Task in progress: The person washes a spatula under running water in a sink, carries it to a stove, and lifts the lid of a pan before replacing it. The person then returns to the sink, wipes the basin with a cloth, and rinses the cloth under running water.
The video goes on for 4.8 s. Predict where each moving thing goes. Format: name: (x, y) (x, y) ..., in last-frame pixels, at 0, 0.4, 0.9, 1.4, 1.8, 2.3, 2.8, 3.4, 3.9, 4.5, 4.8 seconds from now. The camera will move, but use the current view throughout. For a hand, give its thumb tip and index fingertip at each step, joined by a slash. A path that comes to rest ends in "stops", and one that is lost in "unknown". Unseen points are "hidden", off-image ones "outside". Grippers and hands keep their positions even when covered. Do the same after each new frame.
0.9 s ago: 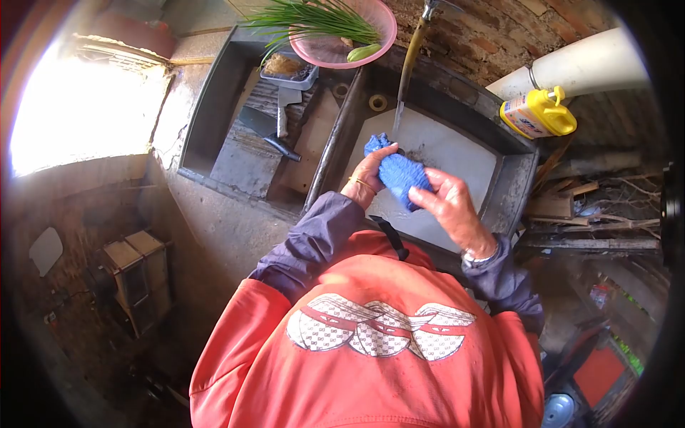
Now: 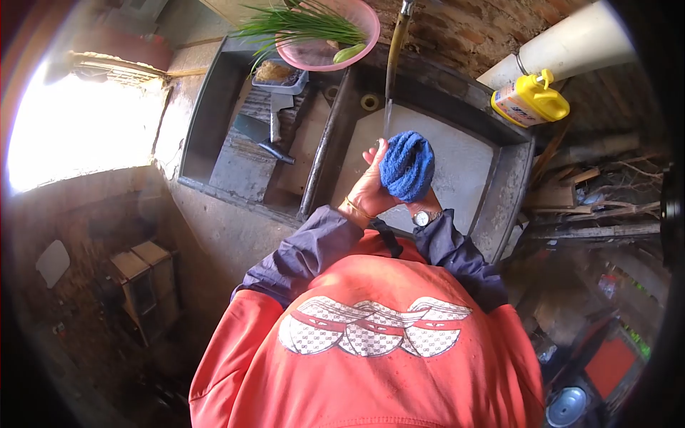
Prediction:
blue cloth: (407, 166) (421, 175) (409, 179) (390, 171) (421, 198) (407, 191) (386, 158) (413, 171) (399, 168) (386, 154) (384, 154)
left hand: (378, 139)/(412, 145) (387, 150)/(417, 155) (431, 199)/(425, 189) (402, 186)/(393, 175) (417, 188)/(447, 204) (425, 199)/(428, 187) (406, 174)/(382, 157) (409, 163)/(431, 186) (397, 173)/(414, 183) (407, 168)/(391, 159) (400, 167)/(381, 161)
right hand: (422, 144)/(390, 138) (455, 132)/(410, 129) (398, 146)/(390, 143) (409, 135)/(391, 142) (449, 136)/(399, 140) (383, 160)/(372, 156) (382, 133)/(379, 132) (440, 126)/(403, 131) (388, 135)/(377, 134) (374, 132)/(369, 128) (378, 133)/(378, 133)

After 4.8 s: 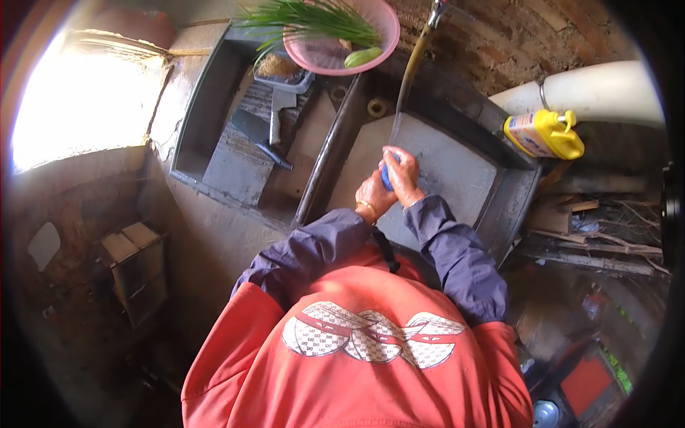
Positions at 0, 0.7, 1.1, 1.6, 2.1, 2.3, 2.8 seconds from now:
blue cloth: (387, 173) (357, 186) (328, 174) (237, 171) (230, 185) stops
left hand: (403, 189)/(383, 178) (365, 207)/(352, 194) (342, 193)/(330, 182) (253, 177)/(236, 186) (239, 196)/(231, 193) (229, 232)/(217, 227) (219, 272)/(195, 272)
right hand: (384, 151)/(384, 149) (447, 13)/(449, 31) (418, 38)/(416, 49) (404, 202)/(403, 199) (328, 231)/(326, 222) (287, 278)/(283, 267) (263, 333)/(259, 324)

